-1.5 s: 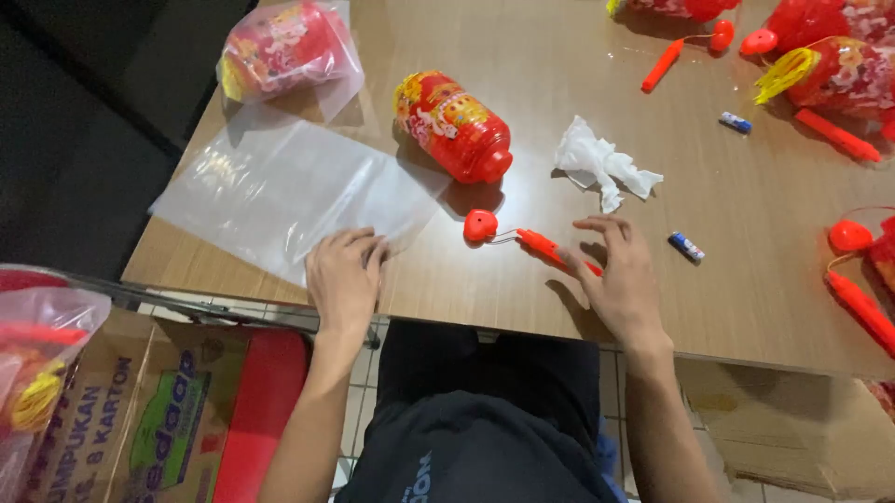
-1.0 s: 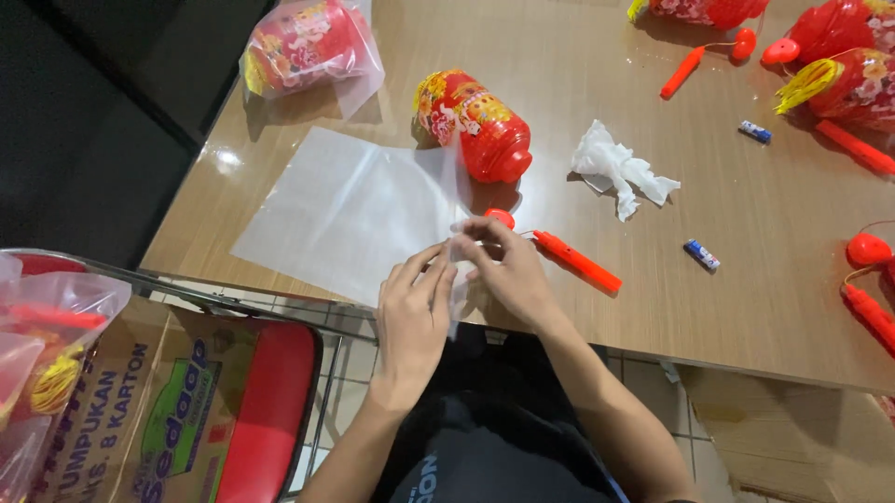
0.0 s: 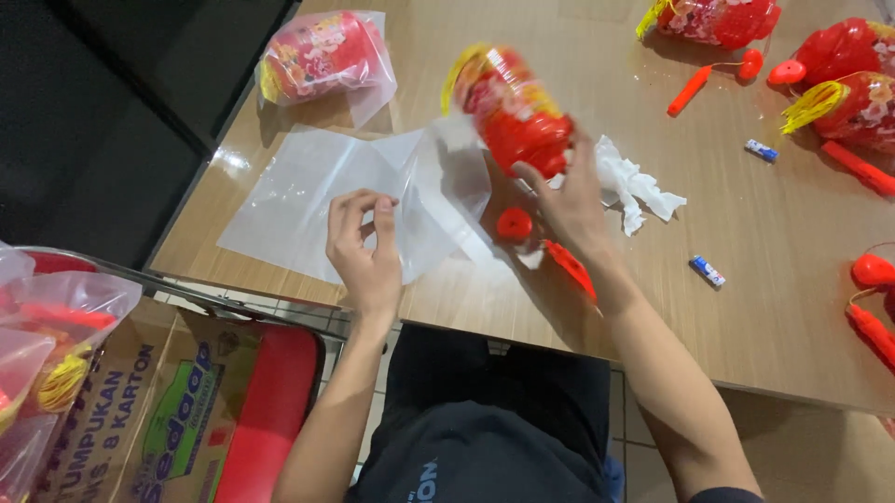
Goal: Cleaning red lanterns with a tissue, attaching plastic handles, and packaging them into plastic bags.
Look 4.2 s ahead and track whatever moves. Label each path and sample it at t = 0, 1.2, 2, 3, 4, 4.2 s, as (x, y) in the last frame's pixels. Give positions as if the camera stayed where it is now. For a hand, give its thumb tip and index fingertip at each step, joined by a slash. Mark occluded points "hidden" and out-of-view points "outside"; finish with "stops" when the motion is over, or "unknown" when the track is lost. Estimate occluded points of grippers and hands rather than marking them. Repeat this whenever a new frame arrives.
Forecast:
clear plastic bag: (357, 203) (353, 192) (387, 235) (469, 219) (513, 218) (509, 215)
red lantern with yellow tassel: (512, 112) (486, 182) (463, 209) (475, 210) (495, 220) (490, 218)
orange-red plastic handle: (571, 270) (571, 270) (571, 270) (571, 270) (668, 209) (700, 186)
left hand: (384, 198)/(393, 204) (453, 202)/(454, 156) (422, 269)/(452, 99) (473, 268)/(502, 134) (499, 288)/(510, 143) (501, 289)/(505, 136)
right hand: (508, 165)/(567, 118) (526, 240)/(527, 150) (516, 254)/(511, 162) (539, 243)/(528, 179) (644, 204)/(701, 158) (662, 184)/(752, 131)

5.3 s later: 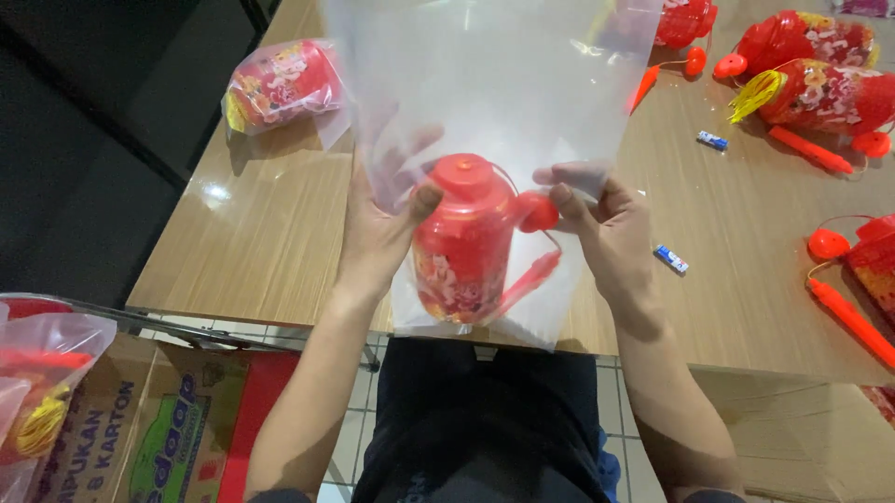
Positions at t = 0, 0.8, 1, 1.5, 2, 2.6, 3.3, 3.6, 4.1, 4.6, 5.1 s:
clear plastic bag: (489, 161) (503, 157) (510, 155) (504, 162) (505, 161) (512, 166) (519, 235) (532, 233) (518, 280) (515, 277) (518, 246)
red lantern with yellow tassel: (463, 240) (471, 232) (471, 237) (477, 240) (483, 245) (486, 249) (503, 257) (509, 271) (506, 287) (507, 284) (507, 255)
orange-red plastic handle: (526, 284) (532, 276) (528, 275) (537, 273) (543, 284) (548, 290) (563, 299) (571, 317) (554, 332) (564, 322) (538, 246)
left hand: (445, 187)/(390, 107) (459, 210)/(449, 164) (438, 203)/(448, 160) (448, 201)/(435, 175) (416, 184)/(408, 178) (465, 187)/(460, 173) (453, 197)/(455, 176) (450, 206)/(465, 196) (423, 221)/(437, 239) (463, 250)/(435, 203) (482, 282)/(469, 186)
right hand: (553, 185)/(557, 166) (547, 183)/(544, 171) (542, 187)/(537, 161) (535, 195)/(537, 174) (560, 183)/(554, 184) (564, 182)/(559, 167) (590, 207)/(586, 191) (605, 219)/(591, 190) (659, 227)/(638, 241) (557, 249)/(569, 198) (566, 232)/(599, 147)

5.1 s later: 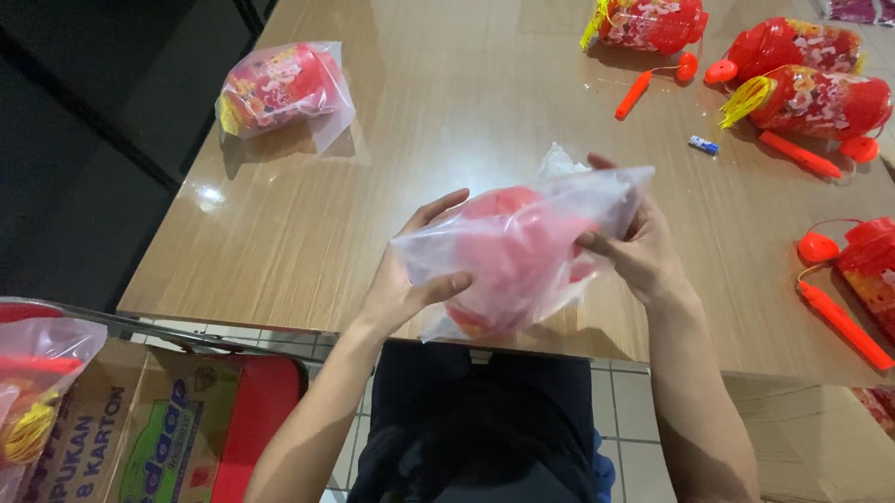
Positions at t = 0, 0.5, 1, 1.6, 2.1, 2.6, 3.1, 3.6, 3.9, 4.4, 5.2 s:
clear plastic bag: (515, 251) (508, 180) (532, 157) (481, 77) (408, 12) (403, 45) (416, 48) (427, 64) stops
red lantern with yellow tassel: (503, 260) (487, 180) (529, 177) (484, 77) (411, 9) (401, 40) (414, 39) (421, 59) stops
orange-red plastic handle: (535, 253) (511, 181) (487, 111) (443, 27) outside hidden hidden hidden hidden hidden hidden
blue and white battery: (666, 265) (666, 265) (666, 265) (666, 265) (666, 265) (666, 265) (666, 265) (666, 265) (644, 245) (611, 240) (611, 240)
large open cardboard box: (818, 440) (818, 440) (818, 440) (818, 440) (818, 440) (818, 440) (818, 440) (818, 440) (818, 440) (818, 440) outside
left hand: (479, 287)/(466, 191) (522, 251)/(439, 175) (555, 274)/(587, 279) (413, 100)/(412, 85) (362, 29)/(366, 33) (365, 30)/(362, 63) (357, 21)/(382, 80) (433, 104)/(446, 112) (528, 293)/(530, 269) (551, 323)/(551, 293) (788, 465)/(785, 449)
right hand: (562, 237)/(595, 152) (579, 261)/(565, 190) (596, 196)/(573, 165) (556, 65)/(520, 67) outside/(431, 24) (445, 18)/(461, 58) (465, 31)/(487, 39) (622, 204)/(633, 187) (638, 251)/(644, 236) (688, 289)/(699, 268) (859, 453)/outside

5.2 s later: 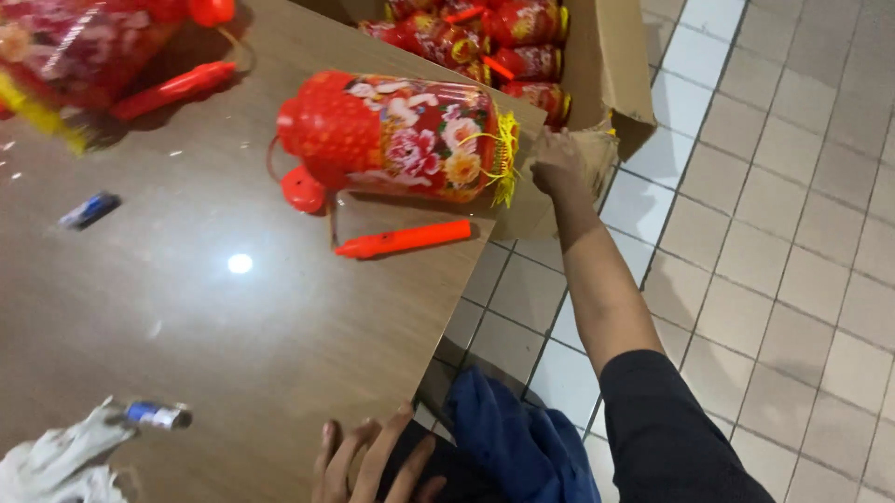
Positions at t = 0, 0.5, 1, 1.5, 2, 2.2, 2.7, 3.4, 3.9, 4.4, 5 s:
large open cardboard box: (503, 70) (516, 77) (455, 102) (460, 176) (619, 215) hidden hidden hidden hidden hidden hidden
red lantern with yellow tassel: hidden hidden (552, 158) (552, 158) (563, 263) (605, 228) (528, 412) outside hidden outside outside
orange-red plastic handle: hidden hidden hidden hidden hidden hidden (409, 365) hidden outside outside hidden
crumpled white tissue: (63, 461) (63, 461) (63, 461) (63, 461) (63, 461) (63, 461) (63, 461) (63, 461) (63, 461) (63, 461) outside
left hand: (438, 473)/(430, 442) (539, 354)/(539, 362) (447, 263)/(443, 240) (443, 327)/(430, 319) (573, 333)/(567, 309) (554, 280)/(526, 254) (457, 393)/(446, 322) outside outside outside outside
right hand: (532, 164)/(544, 128) (550, 146)/(551, 145) (441, 257)/(438, 240) (464, 322)/(459, 313) (537, 290)/(538, 271) (548, 302)/(570, 258) (551, 418)/(570, 320) outside outside outside outside

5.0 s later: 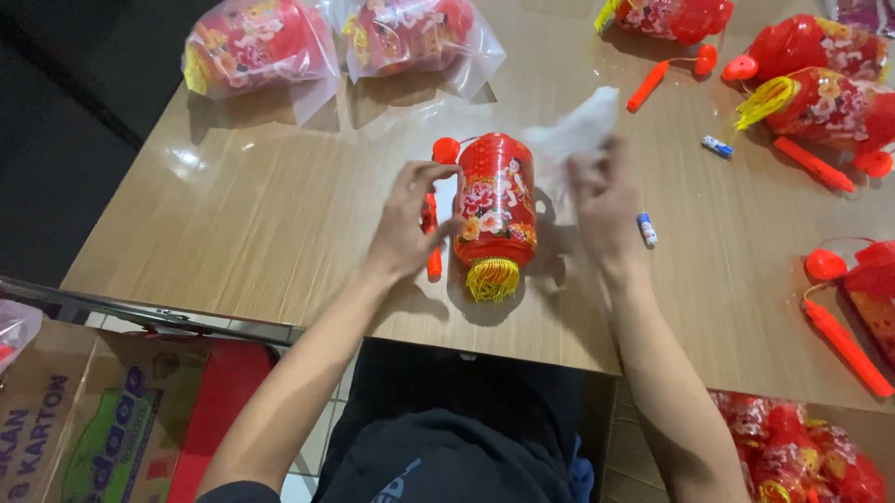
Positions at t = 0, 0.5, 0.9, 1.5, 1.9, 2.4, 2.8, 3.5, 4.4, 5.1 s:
red lantern with yellow tassel: (495, 207) (476, 203) (474, 190) (466, 179) (457, 169) (454, 185) (458, 185) (464, 137) (456, 132) (494, 179)
crumpled white tissue: (576, 137) (465, 137) (488, 122) (510, 137) (494, 179) (525, 156) (517, 127) (509, 126) (478, 173) (538, 87)
left hand: (471, 215)/(458, 169) (472, 221)/(425, 134) (475, 217)/(433, 122) (498, 193)/(441, 159) (451, 167)/(436, 122) (466, 175)/(438, 137) (474, 174)/(434, 141) (465, 122)/(430, 101) (446, 140)/(419, 103) (489, 185)/(468, 133)
right hand: (577, 162)/(578, 151) (467, 189)/(456, 185) (501, 154)/(488, 111) (505, 185)/(505, 125) (482, 207)/(480, 159) (518, 151)/(523, 111) (514, 132)/(506, 100) (515, 163)/(508, 126) (495, 170)/(510, 137) (534, 84)/(515, 65)

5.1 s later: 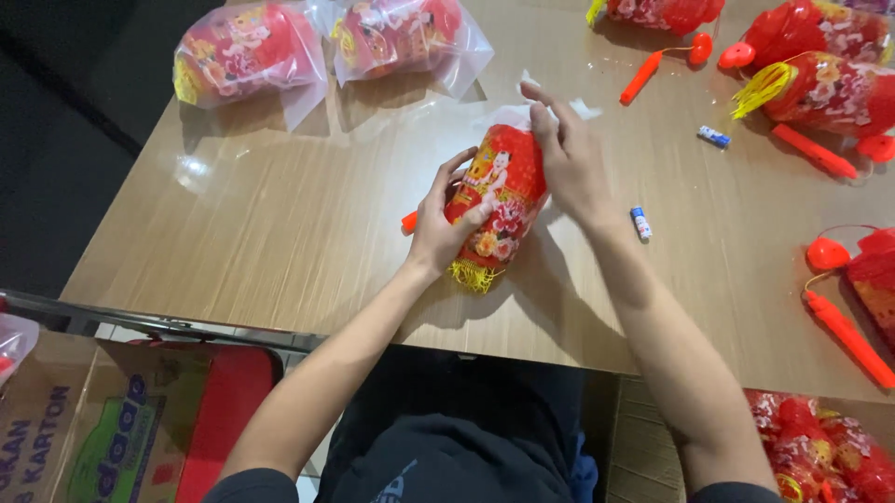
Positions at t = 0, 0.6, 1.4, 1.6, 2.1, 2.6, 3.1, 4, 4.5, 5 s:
red lantern with yellow tassel: (501, 196) (501, 181) (479, 146) (489, 151) (490, 148) (487, 167) (508, 208) (498, 194) (492, 192) (480, 184)
orange-red plastic handle: (411, 222) (411, 222) (411, 222) (411, 222) (411, 222) (411, 222) (411, 222) (555, 223) hidden hidden
crumpled white tissue: (534, 112) (560, 115) (533, 214) (518, 237) (509, 257) (571, 206) (536, 129) (588, 210) (574, 189) (575, 158)
left hand: (489, 203)/(473, 151) (463, 185)/(471, 151) (458, 159)/(457, 136) (470, 169)/(462, 139) (479, 185)/(455, 135) (457, 165)/(473, 149) (489, 220)/(491, 169) (441, 177)/(481, 194) (439, 175)/(481, 193) (429, 167)/(476, 181)
right hand: (538, 107)/(521, 87) (573, 135)/(551, 149) (533, 207)/(525, 199) (522, 240)/(514, 221) (520, 236)/(510, 228) (580, 225)/(593, 194) (583, 146)/(551, 132) (601, 152)/(571, 158) (582, 153)/(575, 165) (553, 172)/(562, 170)

